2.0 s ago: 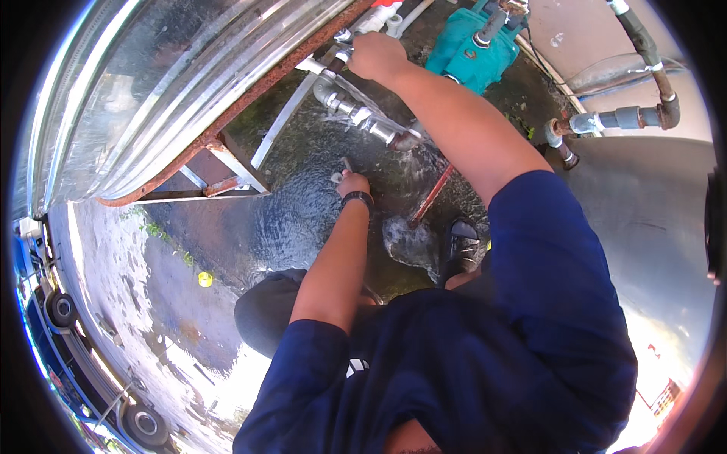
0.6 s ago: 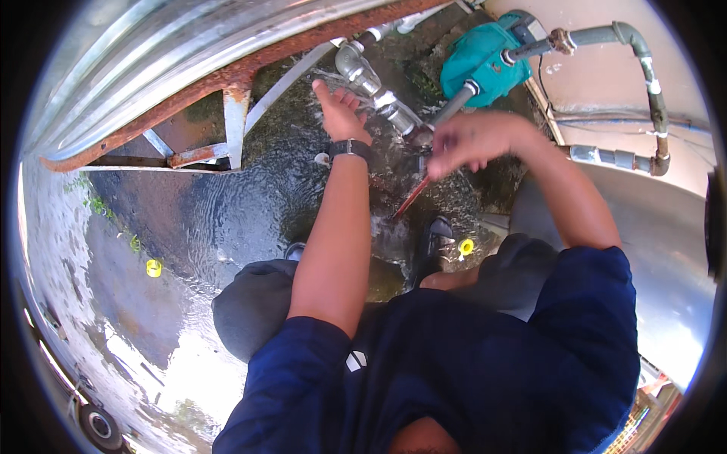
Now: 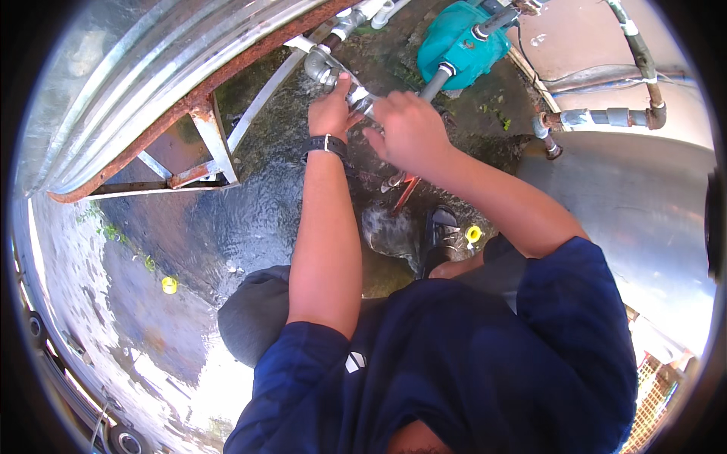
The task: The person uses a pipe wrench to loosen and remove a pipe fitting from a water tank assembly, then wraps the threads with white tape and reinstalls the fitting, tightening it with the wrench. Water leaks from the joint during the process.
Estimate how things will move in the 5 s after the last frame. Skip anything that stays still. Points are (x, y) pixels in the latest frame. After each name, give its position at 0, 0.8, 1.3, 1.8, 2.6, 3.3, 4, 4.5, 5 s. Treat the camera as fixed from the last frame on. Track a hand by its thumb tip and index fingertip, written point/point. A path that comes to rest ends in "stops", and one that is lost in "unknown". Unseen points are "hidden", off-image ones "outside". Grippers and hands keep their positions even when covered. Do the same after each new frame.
left hand: (348, 74)/(350, 88) (337, 72)/(343, 85) (335, 74)/(343, 88) (335, 75)/(345, 93) (336, 76)/(334, 98) (353, 80)/(343, 81) (342, 74)/(335, 93) (345, 73)/(350, 79) (323, 77)/(343, 75)
right hand: (373, 142)/(388, 120) (364, 123)/(377, 116) (362, 120)/(376, 115) (360, 117)/(376, 117) (356, 114)/(378, 115) (356, 116)/(373, 115) (353, 117)/(369, 118) stops

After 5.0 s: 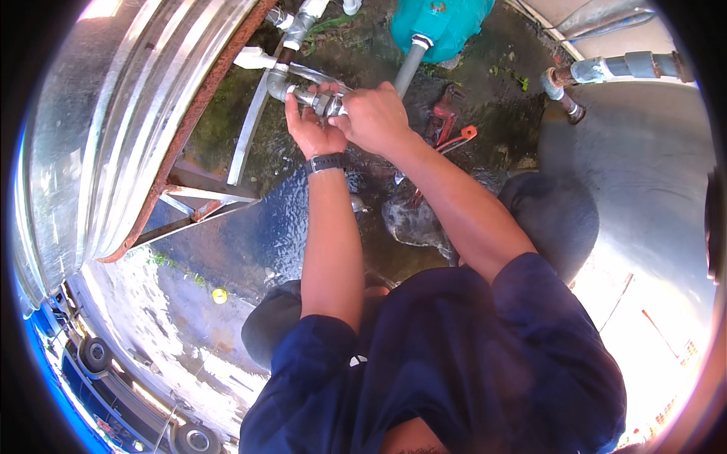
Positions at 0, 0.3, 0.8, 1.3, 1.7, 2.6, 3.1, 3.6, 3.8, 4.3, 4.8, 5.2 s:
metal pipe union fitting: (327, 104) (334, 105) (329, 105) (334, 107) (331, 106) (332, 106) (336, 107) (339, 104) (344, 103) stops
left hand: (295, 92)/(320, 80) (317, 72)/(328, 87) (308, 103)/(335, 79) (326, 82)/(344, 85) (315, 98)/(334, 102) (309, 102)/(331, 76) (336, 84)/(346, 86) (310, 93)/(348, 82) (311, 87)/(347, 88) (310, 88)/(343, 89) (310, 88)/(342, 87) (314, 83)/(340, 86)
right hand: (337, 121)/(352, 115) (345, 121)/(355, 119) (338, 124)/(352, 118) (344, 120)/(352, 117) (338, 123)/(352, 119) (341, 124)/(355, 117) (348, 121)/(355, 114) (348, 121)/(362, 107) (347, 61)/(360, 46) outside outside (298, 40)/(316, 26)

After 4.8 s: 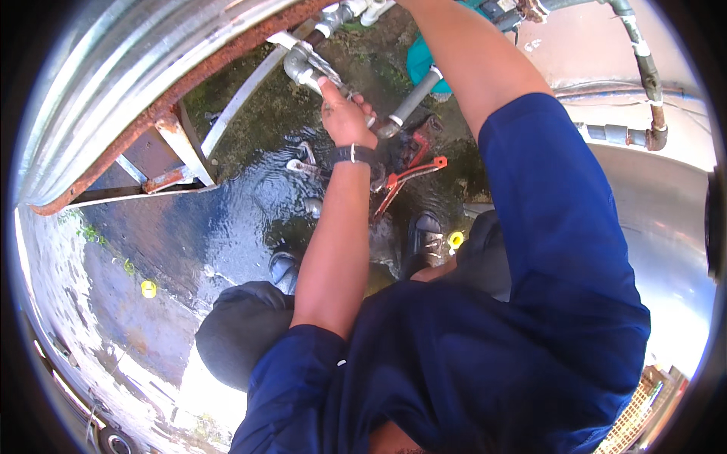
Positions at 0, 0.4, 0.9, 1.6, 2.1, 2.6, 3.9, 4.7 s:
metal pipe union fitting: (344, 102) (346, 100) (348, 96) (344, 99) (344, 105) (334, 106) (323, 107) (338, 106)
left hand: (319, 79)/(344, 89) (326, 75)/(344, 87) (338, 73)/(347, 90) (348, 82)/(343, 93) (357, 70)/(352, 91) (317, 89)/(334, 84) (331, 79)/(327, 92) (343, 75)/(341, 89)
right hand: outside (334, 28)/(353, 22) (246, 64)/(261, 60) (267, 50)/(276, 59) (382, 142)/(387, 116) (365, 133)/(368, 123) (367, 129)/(363, 121) (372, 130)/(380, 100)

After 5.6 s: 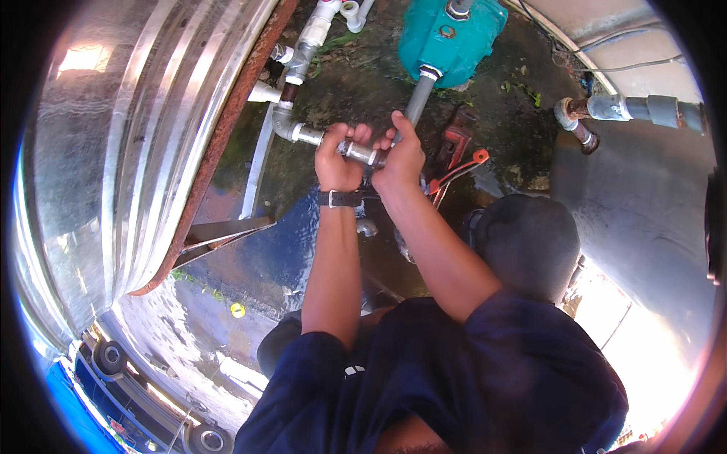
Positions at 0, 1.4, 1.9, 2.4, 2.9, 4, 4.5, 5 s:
left hand: (340, 127)/(339, 125) (334, 114)/(347, 129) (315, 154)/(337, 135) (341, 113)/(342, 124) (325, 138)/(334, 130) (315, 132)/(344, 124) (314, 143)/(333, 141) (321, 140)/(328, 145)
right hand: (397, 115)/(395, 122) (396, 112)/(390, 129) (395, 115)/(390, 129) (397, 112)/(391, 121) (395, 112)/(390, 124) (392, 111)/(390, 124) (347, 158)/(348, 136) (347, 160)/(349, 155)

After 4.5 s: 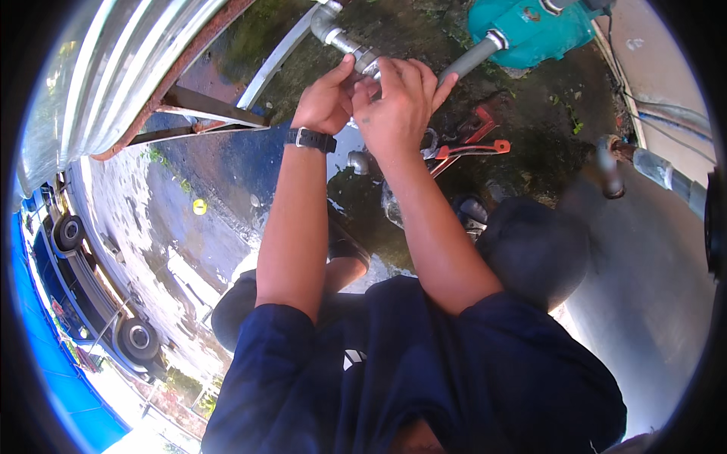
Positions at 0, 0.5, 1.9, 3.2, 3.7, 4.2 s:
red pipe wrench: (473, 134) (473, 134) (471, 141) (349, 130) (325, 110) (318, 89)
left hand: (345, 57)/(365, 63) (354, 56)/(358, 64) (386, 80)/(389, 73) (346, 79)/(368, 107) (355, 91)/(347, 97) (333, 81)/(313, 68)
right hand: (373, 82)/(385, 60) (373, 84)/(377, 79) (442, 164)/(451, 173) (299, 143)/(290, 169) (272, 138)/(278, 144) (276, 120)/(280, 122)

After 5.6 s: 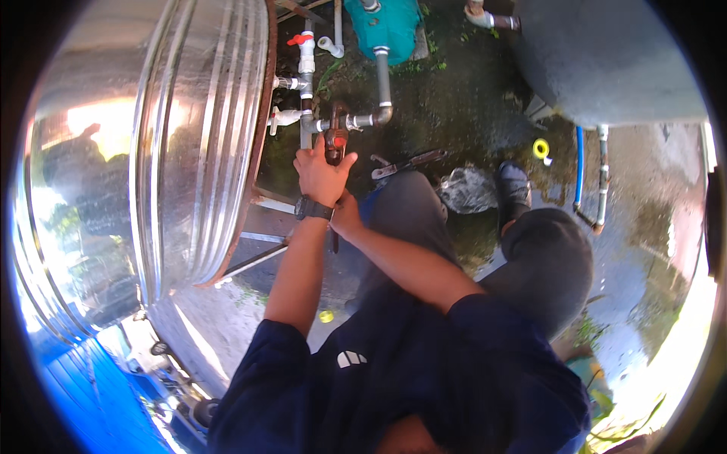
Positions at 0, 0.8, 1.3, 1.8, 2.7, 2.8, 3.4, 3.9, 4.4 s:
left hand: (340, 154)/(321, 135) (340, 157)/(320, 139) (336, 152)/(322, 139) (334, 171)/(325, 144) (336, 149)/(334, 160) (331, 150)/(326, 159) (340, 152)/(325, 158) (344, 151)/(330, 154) (350, 175)/(341, 174)
right hand: (321, 196)/(325, 192) (326, 200)/(328, 192) (324, 200)/(324, 194) (318, 197)/(327, 198) (326, 197)/(334, 199) (324, 195)/(334, 197) (329, 195)/(339, 197) (326, 197)/(336, 202) (331, 200)/(342, 195)

